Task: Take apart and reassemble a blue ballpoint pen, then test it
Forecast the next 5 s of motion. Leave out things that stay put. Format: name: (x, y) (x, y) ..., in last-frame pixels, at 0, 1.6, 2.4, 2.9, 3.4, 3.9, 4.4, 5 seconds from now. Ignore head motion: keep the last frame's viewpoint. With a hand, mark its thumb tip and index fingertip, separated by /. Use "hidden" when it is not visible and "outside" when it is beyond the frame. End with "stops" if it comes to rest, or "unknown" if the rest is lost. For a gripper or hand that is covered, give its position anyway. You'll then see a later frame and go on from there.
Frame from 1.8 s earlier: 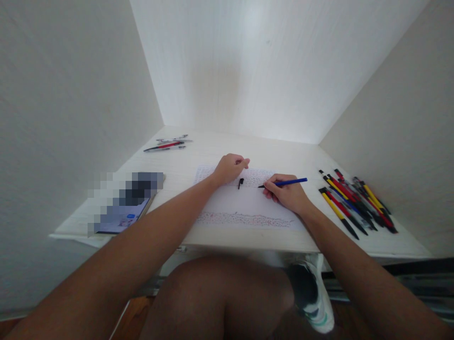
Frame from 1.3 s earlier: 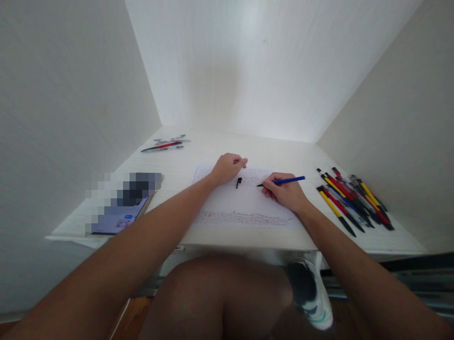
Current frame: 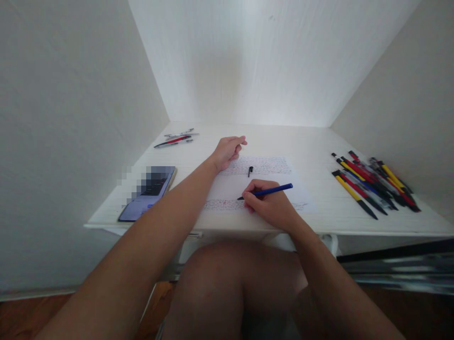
blue ballpoint pen: (266, 192) (277, 174) (281, 172) (278, 171) (279, 174) (278, 172) (281, 173) (315, 185)
small black pen cap: (250, 171) (249, 172) (263, 147) (267, 150) (267, 153) (268, 154) (272, 153) (299, 168)
left hand: (246, 137)/(245, 145) (252, 167)/(254, 166) (266, 146)/(265, 142) (270, 147)/(269, 146) (269, 147)/(268, 150) (271, 147)/(268, 151) (273, 148)/(271, 152) (266, 148)/(263, 152)
right hand: (246, 195)/(247, 202) (272, 160)/(271, 181) (273, 163)/(266, 169) (273, 163)/(265, 172) (274, 163)/(267, 174) (272, 164)/(266, 174) (276, 161)/(268, 173) (315, 190)/(316, 190)

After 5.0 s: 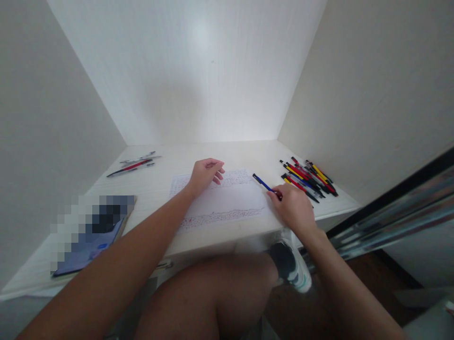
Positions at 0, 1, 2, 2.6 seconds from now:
left hand: (225, 164)/(223, 167) (131, 219)/(117, 203) (106, 231)/(72, 215) (110, 225)/(88, 201)
right hand: (270, 193)/(271, 193) (306, 192)/(305, 194) (275, 199)/(279, 206) (276, 200)/(278, 204)

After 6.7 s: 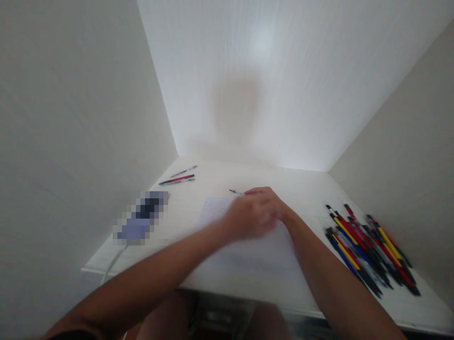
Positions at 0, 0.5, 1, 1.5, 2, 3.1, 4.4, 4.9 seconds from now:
clear pen with black tip: (242, 194) (243, 190) (245, 191) (246, 193) (244, 194) (233, 191) (227, 196) (227, 198)
thin black pen refill: hidden hidden hidden hidden hidden (246, 194) (252, 200) (255, 202)
translucent pen barrel section: hidden hidden hidden hidden hidden (258, 198) (264, 194) (275, 194)
right hand: (246, 199)/(243, 199) (256, 182)/(256, 187) (256, 176)/(255, 189) (256, 180)/(254, 189) (257, 180)/(260, 185) (250, 195)/(253, 196) (257, 198)/(256, 194) (268, 197)/(269, 194)

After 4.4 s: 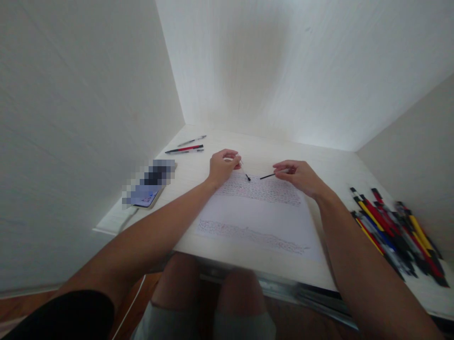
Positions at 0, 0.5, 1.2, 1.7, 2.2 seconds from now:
thin black pen refill: (268, 176) (271, 178) (269, 183) (267, 181) (278, 166)
translucent pen barrel section: (284, 170) (296, 171) (294, 172) hidden hidden
right hand: (275, 174)/(273, 170) (288, 174)/(288, 171) (286, 175)/(286, 173) (276, 183)/(264, 183) (280, 166)/(279, 168)

